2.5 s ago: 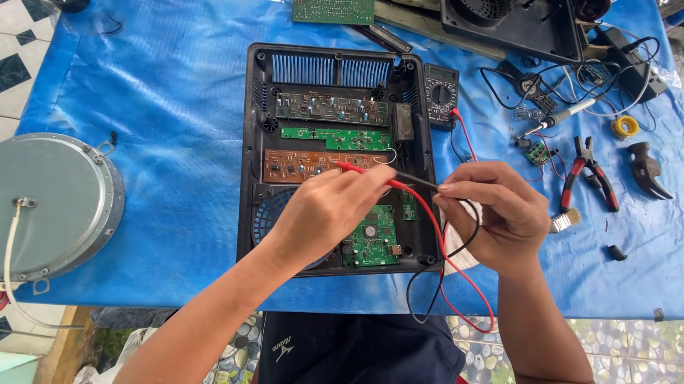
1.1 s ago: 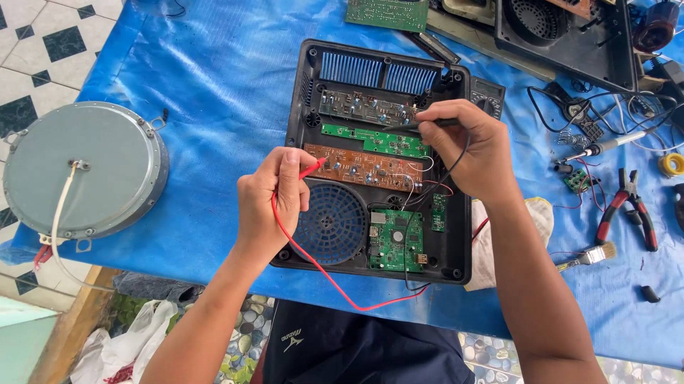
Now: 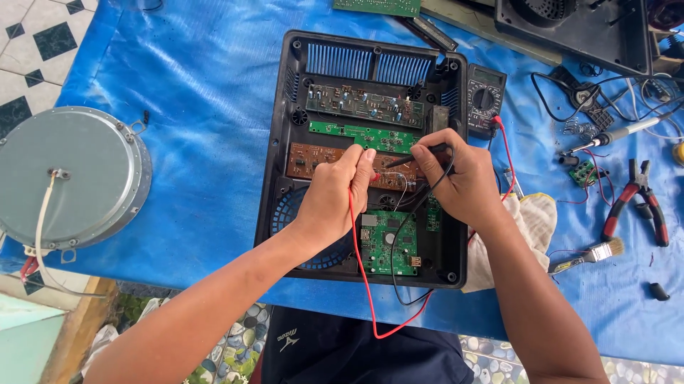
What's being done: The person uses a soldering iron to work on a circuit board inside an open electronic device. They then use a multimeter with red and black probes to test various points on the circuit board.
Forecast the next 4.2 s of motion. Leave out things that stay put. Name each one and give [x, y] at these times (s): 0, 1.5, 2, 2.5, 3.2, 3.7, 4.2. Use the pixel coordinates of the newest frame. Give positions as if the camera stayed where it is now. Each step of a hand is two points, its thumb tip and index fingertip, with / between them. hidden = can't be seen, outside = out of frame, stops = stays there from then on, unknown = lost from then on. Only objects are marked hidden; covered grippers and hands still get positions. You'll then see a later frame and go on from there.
red multimeter probe: [369, 177] [366, 177] [365, 177] [366, 177] [354, 181] stops
right hand: [419, 146]/[416, 150] [410, 153]/[409, 154] stops

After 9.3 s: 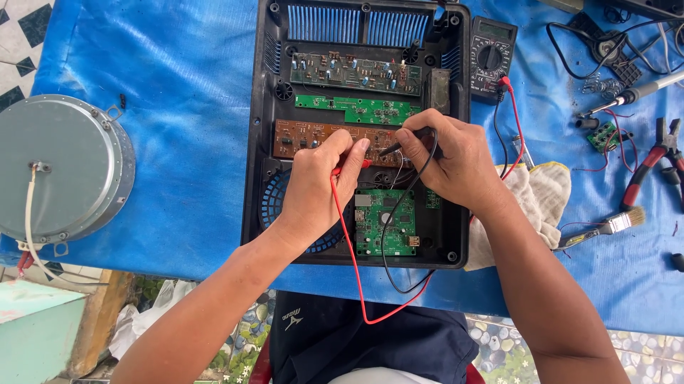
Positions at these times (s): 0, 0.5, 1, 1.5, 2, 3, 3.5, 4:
red multimeter probe: [352, 167] [353, 167] [355, 167] [357, 164] [356, 165] [367, 167] stops
left hand: [363, 142]/[357, 166] [364, 141]/[358, 167] [368, 142]/[362, 167] [368, 139]/[361, 162] [368, 140]/[362, 164] [380, 144]/[369, 168] stops

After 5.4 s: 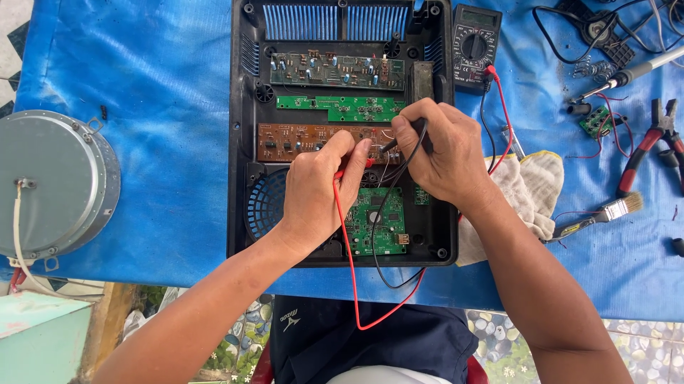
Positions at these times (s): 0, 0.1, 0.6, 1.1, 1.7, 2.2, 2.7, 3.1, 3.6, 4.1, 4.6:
red multimeter probe: [354, 167] [354, 168] [358, 168] [367, 168] [367, 168] [367, 167] stops
black multimeter probe: [400, 139] [402, 138] [399, 142] [401, 141] [401, 140] [401, 141] [411, 128] stops
left hand: [366, 144]/[356, 168] [366, 144]/[356, 169] [371, 144]/[360, 169] [380, 145]/[370, 168] [379, 144]/[369, 167] [378, 143]/[369, 165] [376, 135]/[366, 160] [385, 136]/[375, 161] [382, 135]/[372, 159] stops
right hand: [397, 116]/[397, 130] [402, 113]/[400, 128] [395, 118]/[397, 132] [394, 118]/[397, 132] [394, 116]/[397, 132] [393, 117]/[398, 133] [416, 102]/[411, 116] [412, 102]/[409, 117] [403, 107]/[401, 120] stops

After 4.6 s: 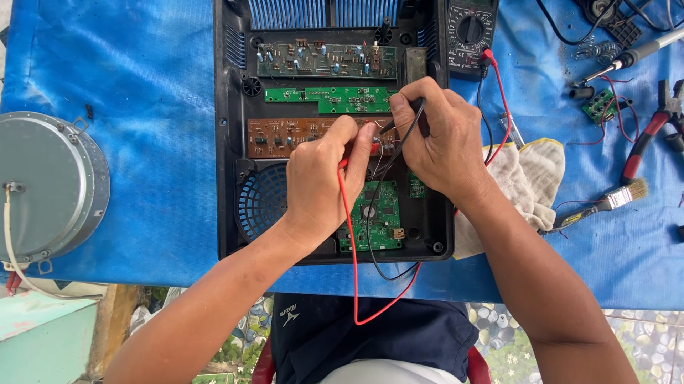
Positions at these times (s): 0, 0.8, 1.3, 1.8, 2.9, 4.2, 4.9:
red multimeter probe: [357, 156] [359, 151] [363, 150] [365, 150] [334, 133] [328, 137] [329, 138]
black multimeter probe: [399, 121] [408, 117] [407, 119] [415, 118] [395, 109] [428, 111] [379, 126]
left hand: [368, 127]/[361, 154] [377, 121]/[367, 149] [381, 121]/[374, 146] [385, 124]/[367, 146] [340, 102]/[325, 138] [333, 107]/[320, 141] [333, 104]/[332, 135]
right hand: [396, 94]/[395, 108] [407, 89]/[405, 107] [407, 89]/[405, 107] [412, 87]/[416, 104] [394, 101]/[397, 101] [449, 87]/[442, 99] [371, 117]/[376, 118]

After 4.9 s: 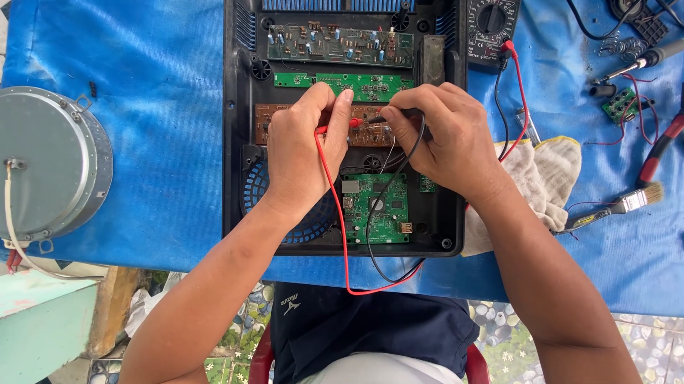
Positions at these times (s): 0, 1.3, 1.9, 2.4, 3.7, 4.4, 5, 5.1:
left hand: [346, 91]/[343, 123] [340, 90]/[339, 122] [338, 94]/[333, 124] [337, 90]/[321, 125] [337, 91]/[321, 125] [344, 99]/[326, 132] stops

